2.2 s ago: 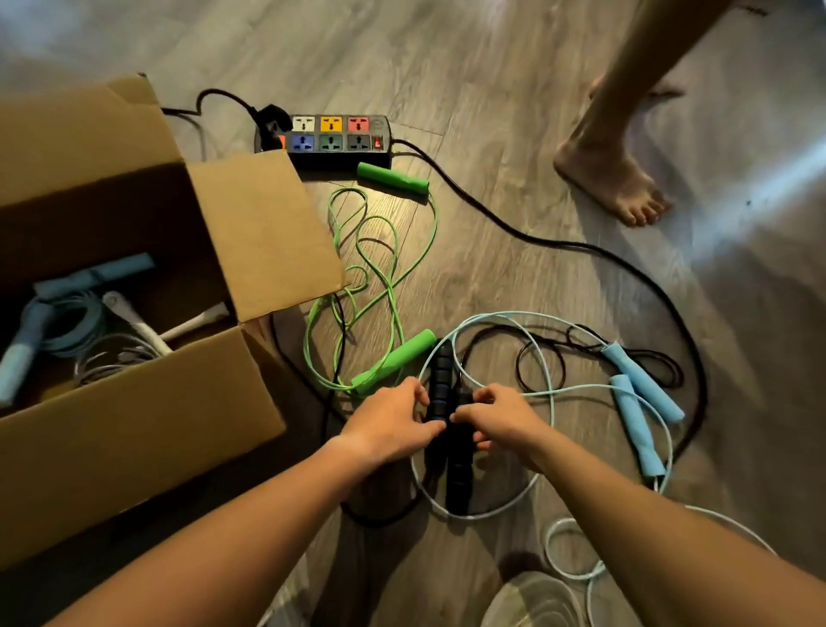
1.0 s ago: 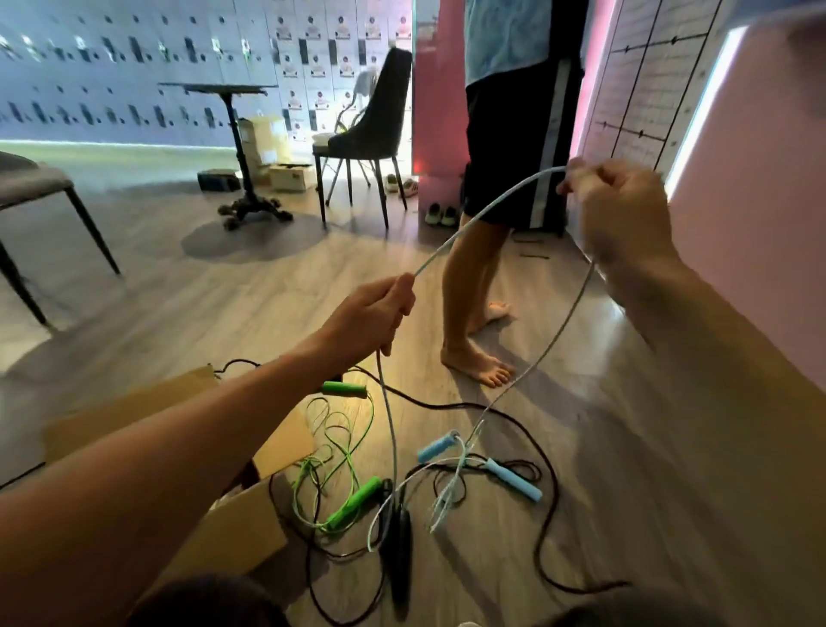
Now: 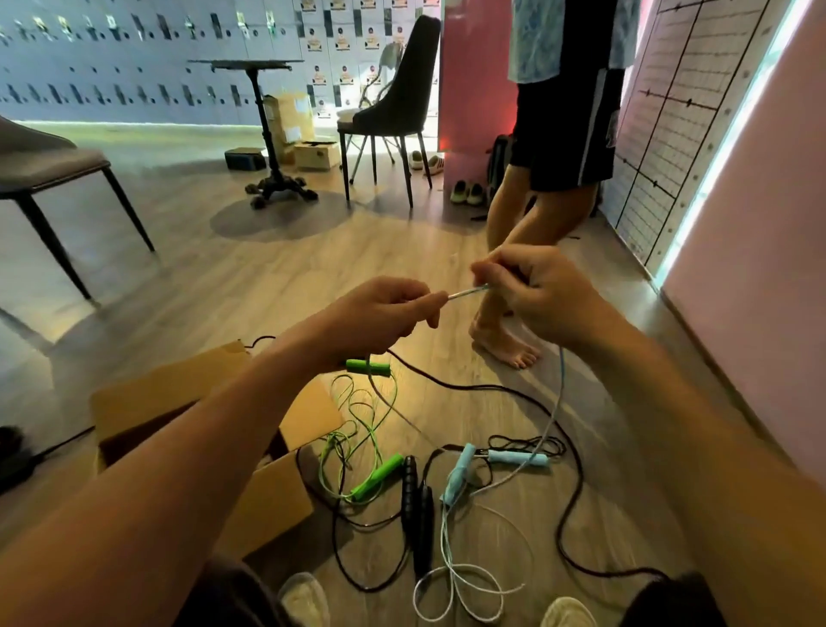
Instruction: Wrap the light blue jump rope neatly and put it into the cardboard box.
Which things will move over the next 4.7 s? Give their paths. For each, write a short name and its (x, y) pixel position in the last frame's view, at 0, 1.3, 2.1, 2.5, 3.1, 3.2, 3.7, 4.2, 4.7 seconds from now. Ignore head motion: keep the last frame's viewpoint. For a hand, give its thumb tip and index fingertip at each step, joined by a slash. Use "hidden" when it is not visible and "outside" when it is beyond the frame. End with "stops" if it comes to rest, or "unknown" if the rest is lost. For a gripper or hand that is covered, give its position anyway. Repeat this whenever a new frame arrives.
light blue jump rope: (484, 446) (434, 439) (369, 353) (408, 336) (392, 269) (379, 254) (354, 246) (401, 349) (387, 283)
left hand: (436, 292)/(429, 325) (437, 282)/(414, 318) (427, 298)/(400, 337) (429, 309)/(427, 305) (372, 215)/(393, 235) (351, 214)/(373, 229) (373, 240)/(369, 238) (441, 295)/(421, 350) (380, 228)/(394, 245)
right hand: (489, 258)/(482, 274) (451, 295)/(440, 308) (596, 262)/(578, 265) (496, 267)/(478, 271) (442, 333)/(437, 362) (435, 340)/(435, 373) (447, 328)/(497, 361) (513, 249)/(549, 285) (465, 294)/(496, 340)

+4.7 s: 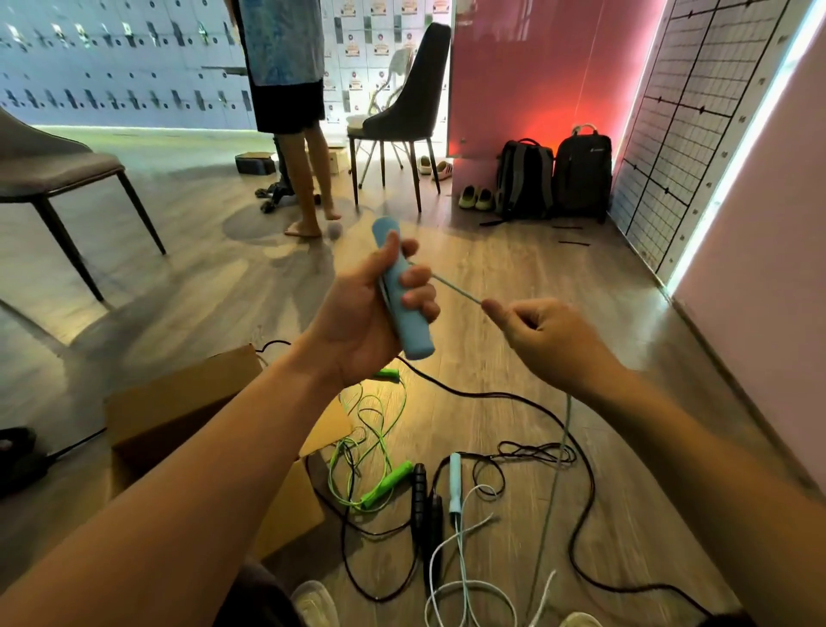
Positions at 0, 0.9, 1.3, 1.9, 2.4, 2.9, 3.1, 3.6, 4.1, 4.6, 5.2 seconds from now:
light blue jump rope: (405, 291) (398, 329) (433, 370) (358, 263) (374, 318) (435, 351) (418, 306) (321, 264) (408, 353) (412, 306) (317, 259)
left hand: (402, 237)/(416, 254) (400, 265)/(426, 321) (469, 302)/(464, 363) (329, 226)/(353, 216) (386, 284)/(400, 293) (459, 292)/(470, 340) (411, 245)/(446, 255) (298, 230)/(310, 225) (435, 294)/(444, 350) (405, 233)/(432, 261) (286, 216)/(307, 223)
right hand: (486, 303)/(516, 351) (511, 255)/(489, 256) (532, 260)/(524, 262) (442, 348)/(457, 393) (476, 304)/(469, 315) (502, 280)/(511, 306) (482, 293)/(489, 329) (443, 345)/(482, 379) (484, 286)/(477, 304) (470, 311)/(495, 368) (482, 341)/(469, 344)

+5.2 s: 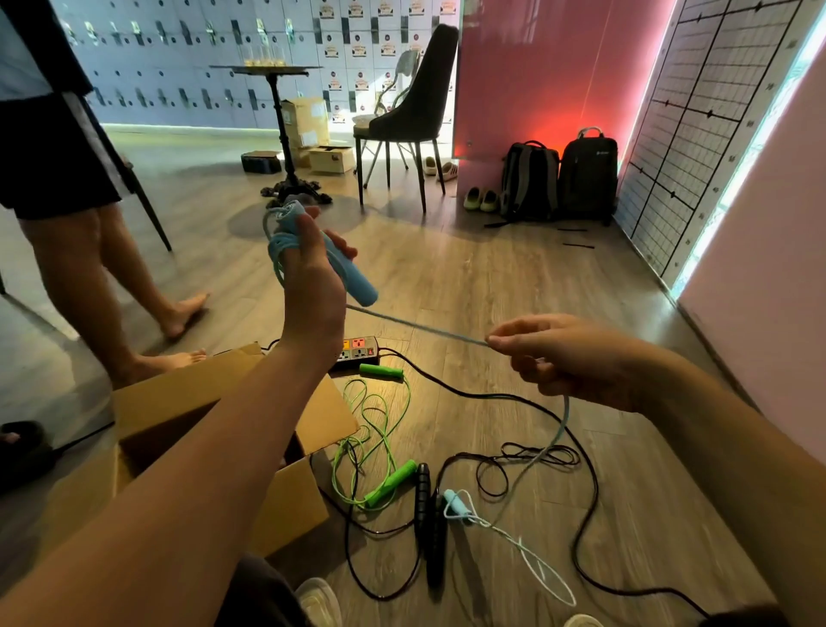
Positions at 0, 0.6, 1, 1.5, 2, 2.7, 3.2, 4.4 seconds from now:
light blue jump rope: (330, 259) (412, 328) (431, 370) (426, 290) (368, 249) (422, 368) (363, 242) (389, 272)
left hand: (301, 216)/(321, 222) (438, 293)/(442, 334) (463, 283)/(461, 372) (406, 232)/(447, 239) (344, 208)/(366, 209) (453, 276)/(451, 352) (323, 198)/(351, 198) (360, 222)/(393, 226)
right hand: (492, 342)/(479, 344) (525, 279)/(532, 334) (518, 275)/(519, 336) (494, 275)/(495, 325) (448, 299)/(463, 355) (512, 262)/(506, 297) (467, 296)/(470, 342) (495, 293)/(489, 322)

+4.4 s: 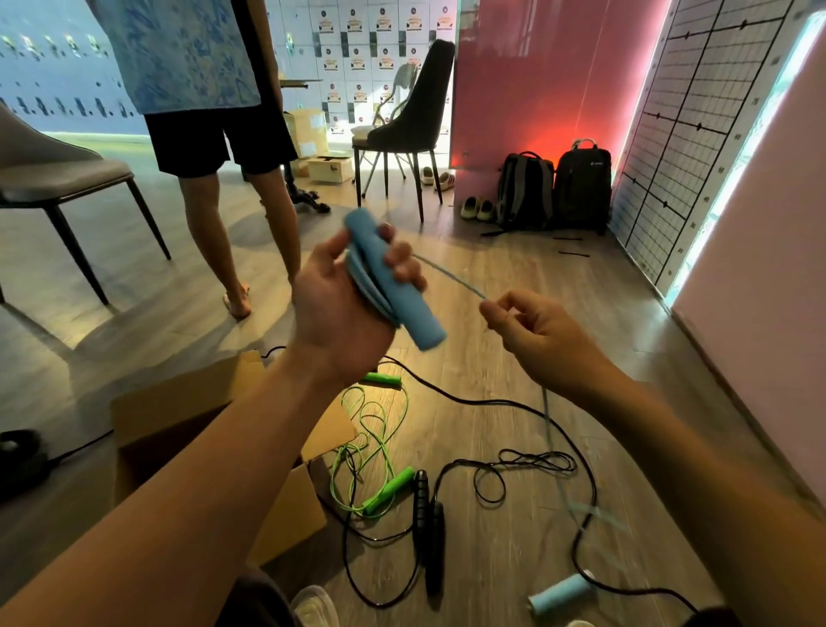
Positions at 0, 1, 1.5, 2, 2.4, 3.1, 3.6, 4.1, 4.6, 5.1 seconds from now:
light blue jump rope: (387, 281) (438, 382) (412, 281) (369, 310) (428, 383) (408, 283) (365, 302) (429, 353) (387, 287) (421, 347)
left hand: (360, 233)/(391, 237) (470, 311)/(474, 387) (374, 238)/(409, 236) (375, 281)/(391, 290) (463, 314)/(464, 387) (374, 229)/(409, 240) (380, 269)/(391, 291) (446, 273)/(460, 347) (352, 238)/(379, 248) (424, 277)/(436, 344)
right hand: (489, 300)/(484, 329) (515, 271)/(503, 293) (453, 332)/(454, 359) (491, 316)/(487, 318) (511, 274)/(514, 333) (469, 304)/(478, 359) (484, 311)/(467, 333) (483, 294)/(487, 347) (436, 360)/(456, 391) (460, 379)/(451, 352)

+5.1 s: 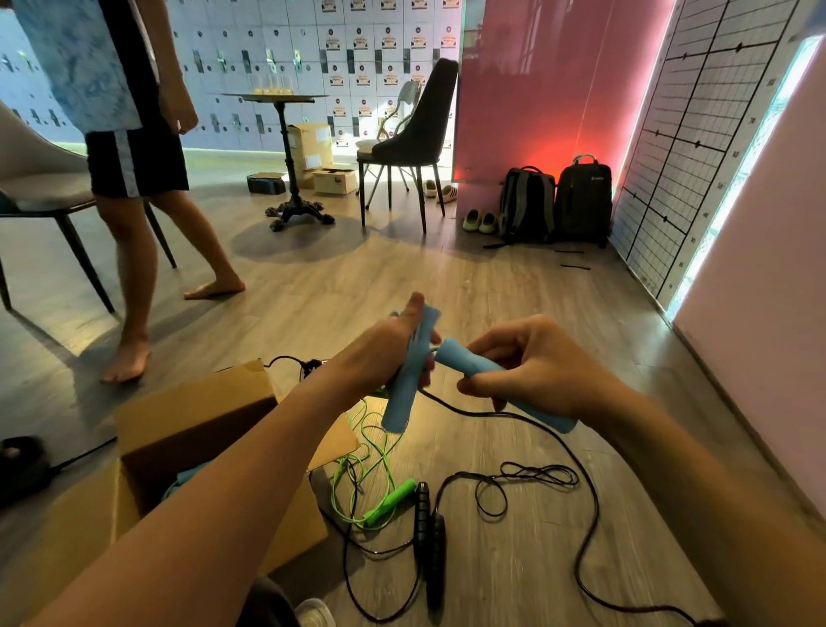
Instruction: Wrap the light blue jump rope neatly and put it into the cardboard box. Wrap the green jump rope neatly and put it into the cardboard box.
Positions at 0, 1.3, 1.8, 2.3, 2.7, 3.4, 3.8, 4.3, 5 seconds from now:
light blue jump rope: (426, 359) (237, 393) (214, 451) (233, 473) (242, 479) (219, 475) stops
green jump rope: (370, 465) (370, 465) (370, 465) (370, 465) (370, 465) (370, 465) (375, 463) (390, 438) (428, 398)
left hand: (430, 292)/(440, 356) (226, 391)/(234, 357) (201, 452)/(204, 432) (225, 475)/(219, 465) (234, 479)/(226, 475) (332, 470)/(336, 466) (373, 525)/(373, 510) (388, 434)/(378, 446) (425, 332)/(435, 354)
right hand: (464, 391)/(455, 365) (252, 385)/(269, 381) (218, 437)/(228, 433) (233, 462)/(244, 457) (256, 469)/(258, 461) (374, 459)/(363, 460) (393, 516)/(381, 501) (393, 448)/(406, 438) (427, 328)/(431, 374)

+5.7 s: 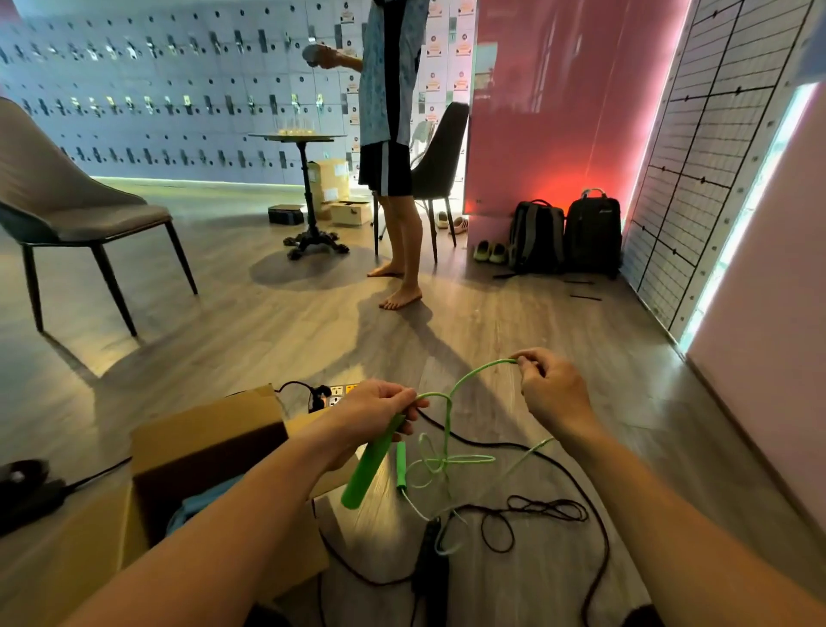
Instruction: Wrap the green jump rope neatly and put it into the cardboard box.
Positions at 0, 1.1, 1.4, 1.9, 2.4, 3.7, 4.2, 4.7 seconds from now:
green jump rope: (432, 446) (419, 448) (421, 462) (437, 409) (439, 419) (440, 399) (424, 380) (445, 414)
left hand: (411, 389)/(426, 411) (410, 393)/(422, 406) (417, 401)/(428, 410) (399, 381)/(412, 401) (406, 386)/(404, 410) (388, 357)/(381, 368) (338, 351)/(347, 377) (402, 363)/(413, 383)
right hand: (522, 357)/(508, 359) (444, 382)/(435, 386) (450, 374)/(437, 382) (509, 340)/(509, 381) (488, 376)/(473, 386) (474, 357)/(473, 382) (574, 363)/(571, 406) (438, 433)/(444, 375)

